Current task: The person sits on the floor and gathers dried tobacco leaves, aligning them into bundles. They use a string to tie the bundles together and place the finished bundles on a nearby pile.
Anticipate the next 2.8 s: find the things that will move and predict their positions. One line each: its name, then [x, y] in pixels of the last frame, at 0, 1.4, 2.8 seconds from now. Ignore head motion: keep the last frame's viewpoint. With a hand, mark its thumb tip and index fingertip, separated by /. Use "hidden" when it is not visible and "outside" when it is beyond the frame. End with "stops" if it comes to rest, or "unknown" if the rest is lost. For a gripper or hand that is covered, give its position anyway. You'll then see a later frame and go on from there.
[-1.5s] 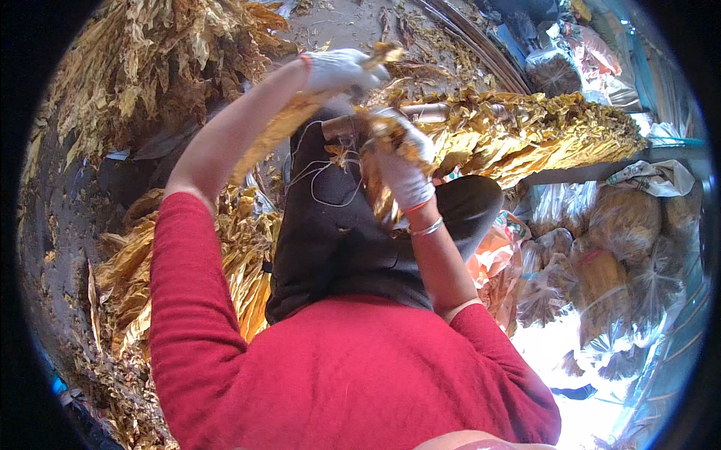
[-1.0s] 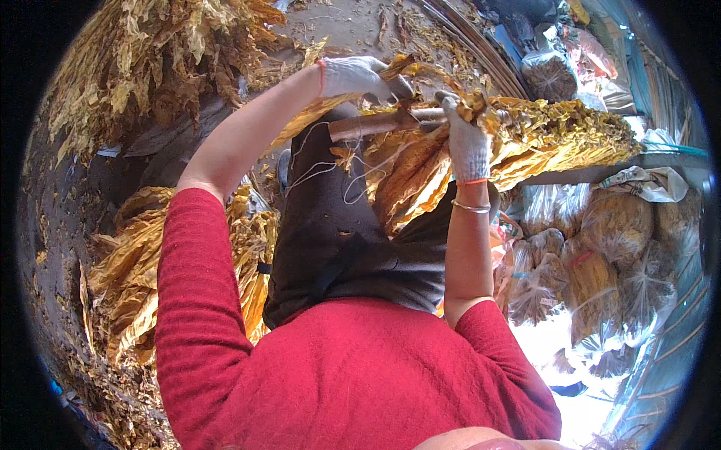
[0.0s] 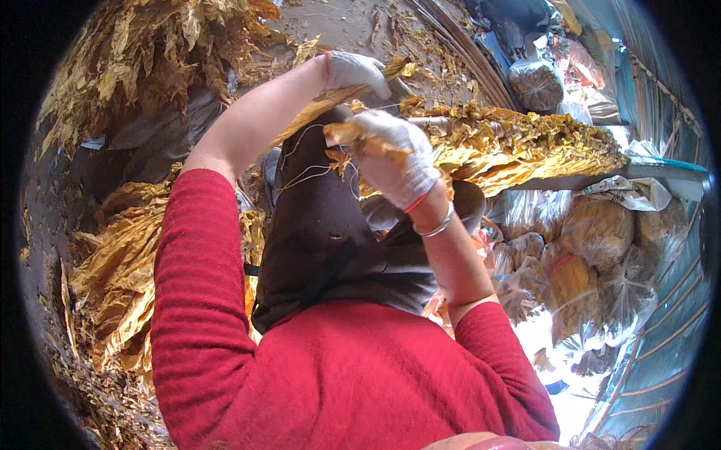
bundle of dried tobacco leaves: [321, 107] [389, 97] [254, 81]
bundle of dried tobacco leaves: [377, 152] [414, 257] [381, 143]
thin white string: [315, 169] [395, 191] [318, 172]
left hand: [387, 96]/[392, 90] [377, 115]/[374, 82] [343, 156]/[331, 135]
right hand: [350, 141]/[347, 128] [419, 278]/[435, 254] [370, 135]/[379, 125]

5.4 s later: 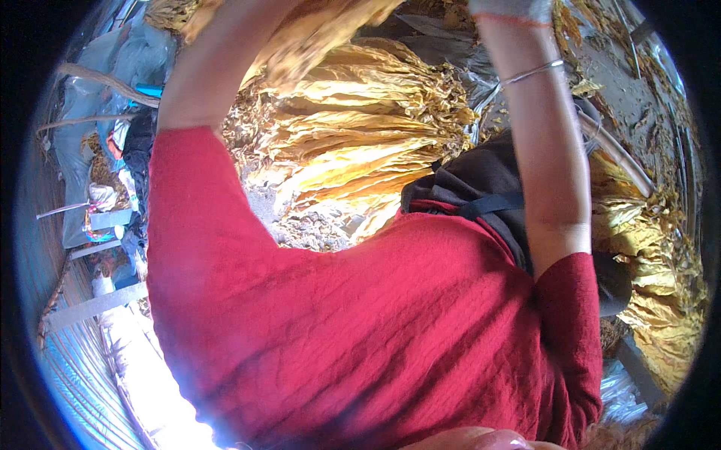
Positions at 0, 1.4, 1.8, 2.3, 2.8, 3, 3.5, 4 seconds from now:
bundle of dried tobacco leaves: [321, 28] [397, 49] [397, 49] [397, 49] [397, 49] [397, 49] hidden hidden
bundle of dried tobacco leaves: hidden hidden hidden hidden [613, 149] [640, 153] [630, 155] [618, 66]
thin white string: hidden [569, 145] [569, 145] [569, 145] [569, 145] [569, 145] [570, 150] [586, 147]
left hand: outside [384, 163]/[399, 110] [486, 116]/[500, 90] [605, 170]/[597, 168] [636, 140]/[631, 138] [647, 134]/[639, 136] [618, 152]/[636, 162] [635, 152]/[644, 160]
right hand: outside [580, 187]/[577, 167] [602, 167]/[607, 162] [608, 201]/[616, 193] [617, 205]/[616, 198] [632, 187]/[625, 170] [627, 194]/[625, 182] [664, 181]/[662, 166]

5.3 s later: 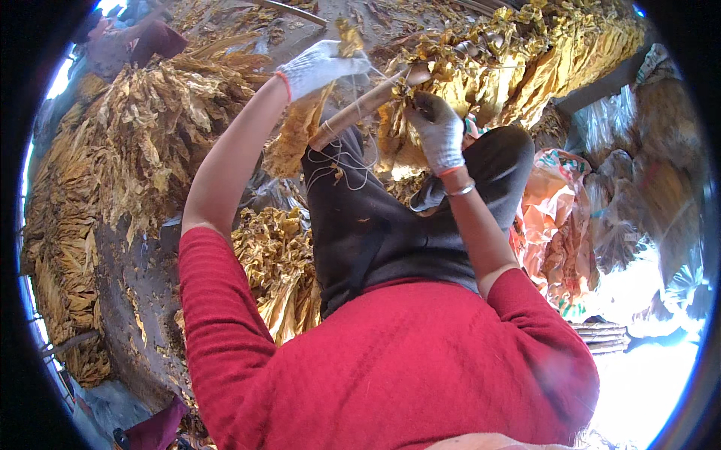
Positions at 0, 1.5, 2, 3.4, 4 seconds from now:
bundle of dried tobacco leaves: [299, 126] [272, 127] [353, 90] [302, 76] [323, 91]
bundle of dried tobacco leaves: [400, 135] [416, 163] [416, 142] [394, 171] [437, 198]
thin white string: [344, 166] [320, 168] [320, 168] [320, 168] [342, 163]
left hand: [366, 68]/[366, 67] [333, 47]/[325, 56] [399, 61]/[404, 59] [409, 109]/[394, 81] [374, 65]/[371, 57]
right hand: [408, 109]/[415, 98] [421, 87]/[413, 84] [405, 41]/[398, 46] [323, 143]/[322, 125] [479, 185]/[484, 167]

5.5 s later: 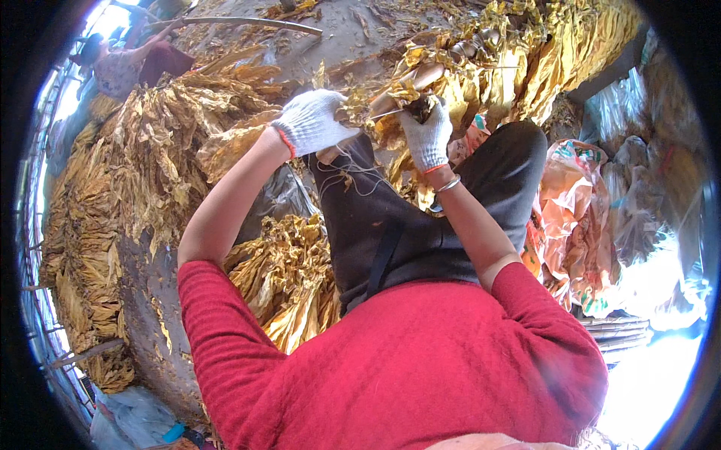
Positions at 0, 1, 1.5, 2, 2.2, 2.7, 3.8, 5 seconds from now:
bundle of dried tobacco leaves: [242, 144] [261, 147] [366, 86] [368, 92] [364, 92] [363, 103] [348, 87] [284, 96]
bundle of dried tobacco leaves: [406, 157] [421, 153] [431, 149] [420, 138] [405, 138] [399, 155] [445, 190] [424, 153]
thin white string: [351, 174] [365, 179] [350, 175] stops
left hand: [358, 133]/[341, 110] [365, 169]/[364, 167] [410, 53]/[409, 47] [413, 64]/[419, 48] [396, 64]/[403, 52] [401, 84]/[405, 78] [396, 66]/[389, 47] [351, 119]/[361, 107]
right hand: [400, 112]/[418, 97] [429, 91]/[431, 87] [454, 77]/[455, 72] [397, 53]/[402, 57] [384, 83]/[388, 83] [378, 119]/[382, 118] [504, 179]/[501, 168] [417, 100]/[428, 89]

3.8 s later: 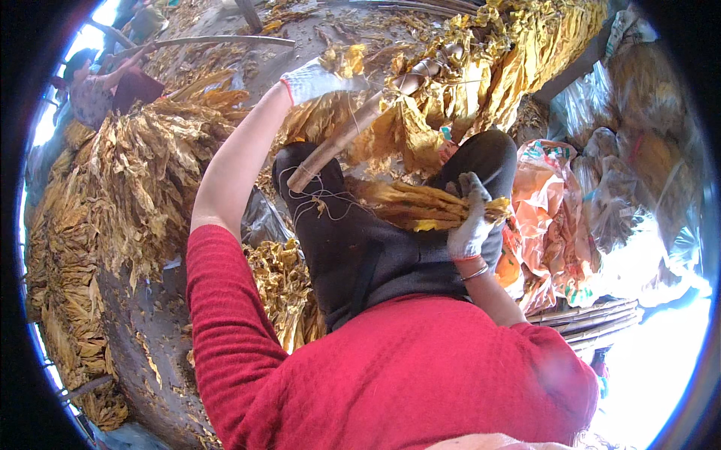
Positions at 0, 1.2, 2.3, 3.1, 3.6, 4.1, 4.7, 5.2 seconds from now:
bundle of dried tobacco leaves: [315, 110] [251, 123] [173, 137] [197, 255] [192, 385] [231, 352] [242, 343] [247, 320]
bundle of dried tobacco leaves: [417, 205] [394, 171] hidden hidden hidden hidden hidden hidden
left hand: [362, 87]/[355, 67] [321, 142]/[329, 130] [153, 116]/[151, 115] [122, 271]/[115, 268] [219, 308]/[212, 305] [268, 297]/[251, 284] [246, 344]/[215, 341] [267, 344]/[238, 348]
right hand: [475, 188]/[471, 178] [384, 119]/[395, 107] unknown

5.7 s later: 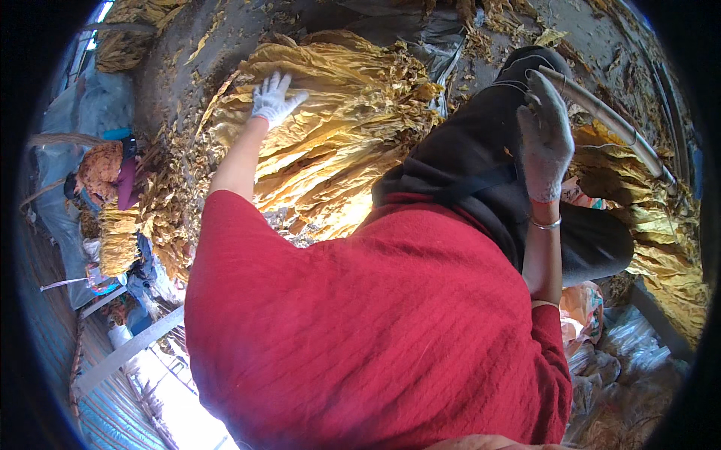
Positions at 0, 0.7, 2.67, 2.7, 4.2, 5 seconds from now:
small bunch of dried tobacco leaves: hidden hidden [591, 131] [588, 126] [611, 86] [567, 6]
thin white string: [518, 81] [518, 81] [518, 81] [518, 81] [526, 103] [526, 105]
left hand: [308, 95]/[288, 72] [334, 42]/[330, 33] [634, 128]/[642, 133] [634, 129]/[642, 133] [647, 140]/[643, 129] [599, 115]/[605, 116]
right hand: [520, 109]/[535, 78] [607, 165]/[619, 164] [685, 160]/[679, 146] [681, 150]/[676, 137] [628, 229]/[636, 226] [614, 145]/[629, 159]

